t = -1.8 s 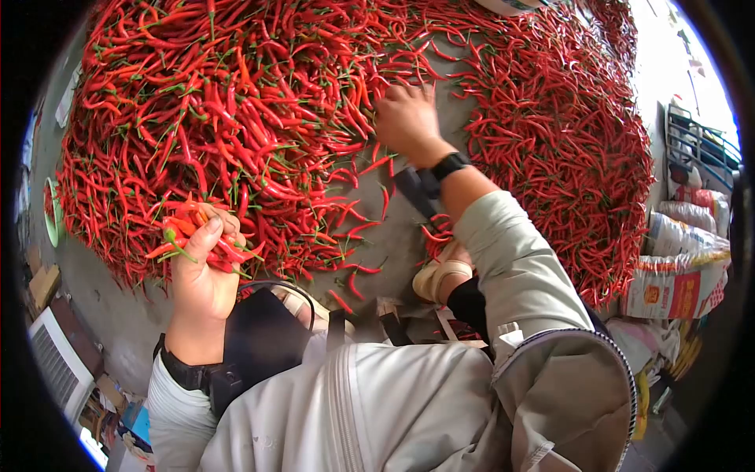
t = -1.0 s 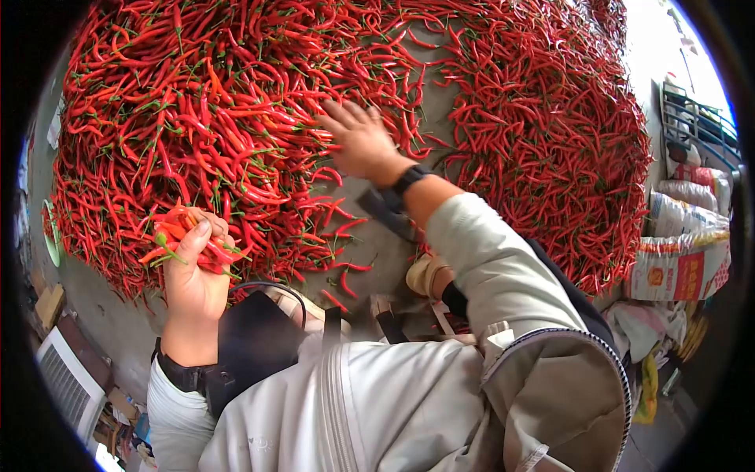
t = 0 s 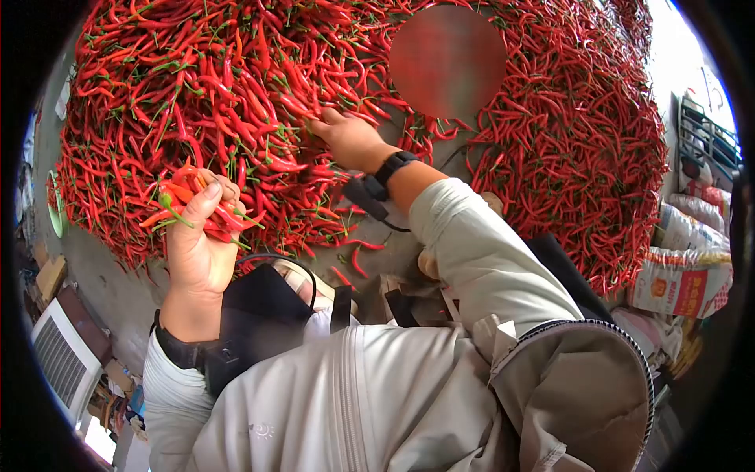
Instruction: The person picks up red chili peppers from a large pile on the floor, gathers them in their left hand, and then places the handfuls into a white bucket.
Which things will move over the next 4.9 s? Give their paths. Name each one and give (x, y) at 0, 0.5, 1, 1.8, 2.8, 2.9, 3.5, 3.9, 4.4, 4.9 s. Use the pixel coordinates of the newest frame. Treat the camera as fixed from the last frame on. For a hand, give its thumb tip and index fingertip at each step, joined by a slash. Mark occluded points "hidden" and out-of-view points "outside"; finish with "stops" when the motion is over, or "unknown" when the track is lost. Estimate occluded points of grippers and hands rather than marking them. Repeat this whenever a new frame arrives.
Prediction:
large bunch of red chili peppers: (202, 204) (202, 209) (206, 197) (192, 212) (201, 204) (203, 204) (215, 197) (223, 205) (201, 205) (220, 206)
left hand: (211, 190)/(213, 181) (214, 195)/(213, 182) (219, 184)/(218, 178) (209, 198)/(205, 183) (213, 187)/(211, 181) (216, 187)/(213, 181) (236, 183)/(230, 172) (235, 193)/(231, 178) (208, 184)/(218, 167) (232, 185)/(234, 176)
right hand: (331, 146)/(314, 132) (376, 99)/(359, 79) (409, 172)/(392, 141) (366, 138)/(363, 132) (309, 123)/(309, 110) (309, 126)/(314, 112) (302, 184)/(309, 140) (273, 242)/(260, 187) (399, 136)/(398, 127) (372, 122)/(369, 112)

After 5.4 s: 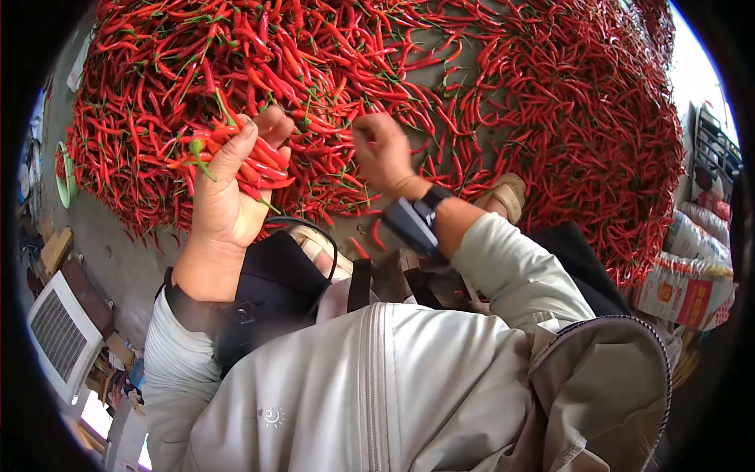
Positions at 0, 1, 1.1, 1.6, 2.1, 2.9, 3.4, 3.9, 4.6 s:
large bunch of red chili peppers: (239, 155) (237, 147) (236, 147) (250, 155) (225, 148) (234, 149) (241, 149) (249, 140) (253, 147)
left hand: (251, 126)/(254, 116) (275, 132)/(268, 117) (271, 128)/(264, 108) (270, 123)/(279, 122) (246, 123)/(236, 110) (258, 124)/(259, 101) (263, 125)/(265, 105) (278, 133)/(265, 114) (278, 128)/(267, 106)
right hand: (352, 133)/(357, 128) (376, 172)/(376, 163) (393, 190)/(398, 180) (403, 132)/(409, 125) (333, 184)/(326, 172) (476, 129)/(482, 124) (460, 101)/(463, 100) (306, 147)/(297, 141) (450, 128)/(463, 127)

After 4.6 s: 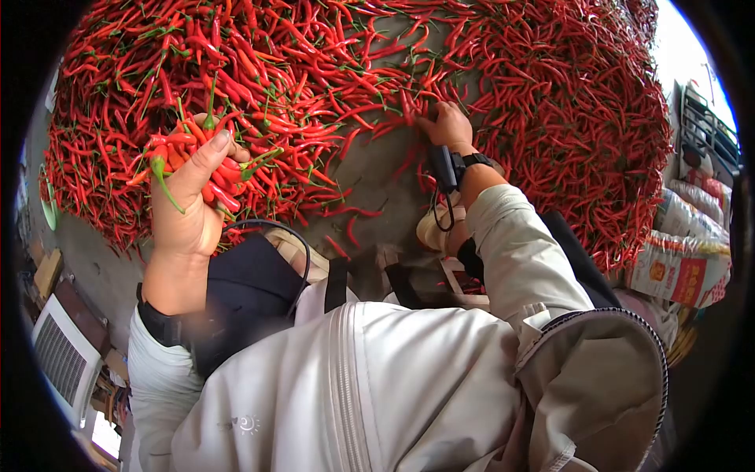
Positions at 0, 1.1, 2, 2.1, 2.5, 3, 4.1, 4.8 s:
large bunch of red chili peppers: (198, 160) (200, 163) (182, 169) (187, 169) (182, 170) (180, 169) (182, 167) (189, 162)
left hand: (220, 139)/(211, 116) (218, 138)/(217, 127) (204, 144)/(203, 95) (210, 143)/(207, 94) (201, 144)/(202, 94) (197, 144)/(202, 93) (198, 143)/(204, 101) (208, 137)/(209, 99)
right hand: (420, 116)/(434, 114) (390, 86)/(389, 80) (430, 71)/(432, 41) (436, 86)/(449, 54) (429, 168)/(403, 157) (439, 199)/(419, 172) (423, 115)/(426, 110) (475, 95)/(479, 91)

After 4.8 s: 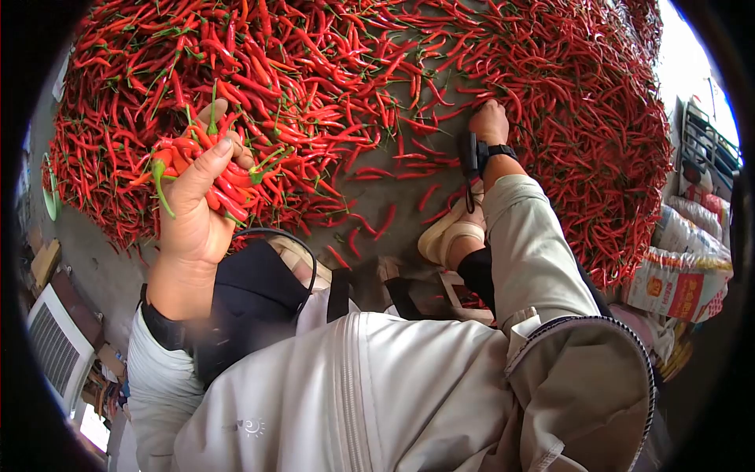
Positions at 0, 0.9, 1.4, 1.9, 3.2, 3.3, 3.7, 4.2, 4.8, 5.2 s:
large bunch of red chili peppers: (203, 169) (186, 171) (181, 176) (183, 177) (203, 167) (202, 165) (207, 167) (212, 173) (190, 165) (193, 159)
left hand: (225, 146)/(225, 107) (198, 147)/(197, 130) (195, 152)/(191, 134) (195, 150)/(194, 133) (220, 142)/(217, 123) (223, 141)/(218, 123) (226, 141)/(222, 123) (227, 149)/(224, 130) (208, 139)/(204, 126) (207, 116)/(192, 105)
right hand: (480, 112)/(484, 108) (289, 116)/(286, 103) (446, 119)/(444, 88) (413, 155)/(401, 134) (460, 103)/(460, 98) (448, 95)/(454, 91) (453, 105)/(457, 99) (443, 97)/(449, 94) (412, 67)/(414, 59) (368, 23)/(349, 33)

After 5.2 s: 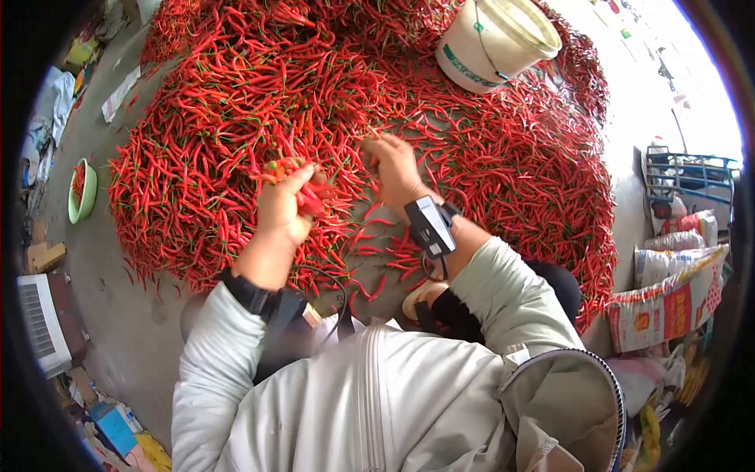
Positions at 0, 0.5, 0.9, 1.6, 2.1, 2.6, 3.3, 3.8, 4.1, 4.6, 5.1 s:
large bunch of red chili peppers: (295, 184) (366, 154) (472, 66) (566, 66) (540, 61) hidden hidden hidden hidden hidden hidden
small bunch of red chili peppers: hidden hidden hidden hidden hidden hidden hidden hidden hidden (404, 180) (383, 178)
left hand: (307, 168)/(300, 162) (385, 131)/(390, 124) (496, 22)/(484, 31) (561, 66)/(552, 54) (541, 60)/(542, 61) (443, 97)/(430, 84) (353, 183)/(355, 161) (386, 183)/(392, 160) (387, 222)/(393, 204) (413, 179)/(410, 179) (388, 174)/(388, 172)
right hand: (369, 144)/(362, 148) (416, 145)/(400, 110) (454, 76)/(468, 31) (557, 63)/(559, 55) (533, 59)/(530, 59) (505, 81)/(496, 83) (421, 161)/(407, 147) (430, 189)/(416, 180) (436, 139)/(437, 134) (427, 177)/(428, 171) (433, 171)/(430, 160)

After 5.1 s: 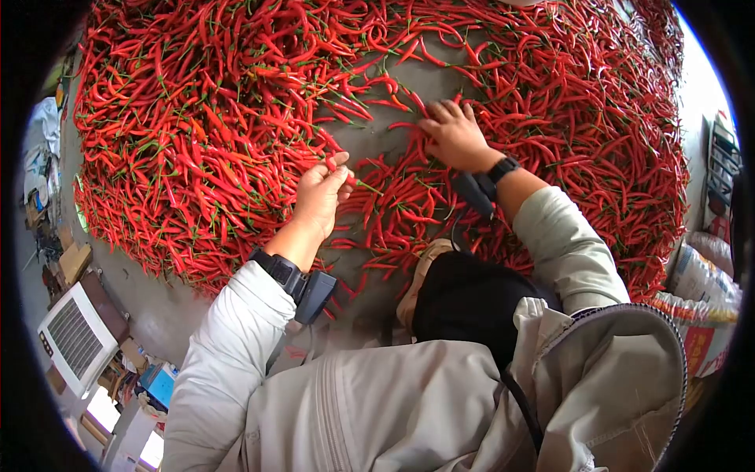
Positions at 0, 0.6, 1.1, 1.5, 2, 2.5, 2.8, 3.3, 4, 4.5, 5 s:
small bunch of red chili peppers: (337, 172) (337, 180) (335, 192) (346, 194) (347, 196) (358, 191) (353, 197) (359, 194) (331, 225) (326, 226) (322, 224)
left hand: (344, 166)/(348, 159) (348, 172)/(352, 165) (350, 178)/(354, 177) (362, 181)/(365, 180) (364, 181)/(370, 182) (370, 171)/(377, 182) (357, 176)/(370, 177) (366, 174)/(378, 176) (348, 208)/(349, 209) (343, 210)/(344, 211) (342, 209)/(342, 211)
right hand: (432, 138)/(427, 120) (542, 164)/(537, 149) (454, 189)/(446, 178) (494, 206)/(489, 195) (448, 164)/(448, 160) (408, 196)/(409, 182) (458, 146)/(450, 138) (402, 202)/(401, 188) (429, 145)/(424, 127) (407, 208)/(381, 199) (413, 180)/(405, 168)

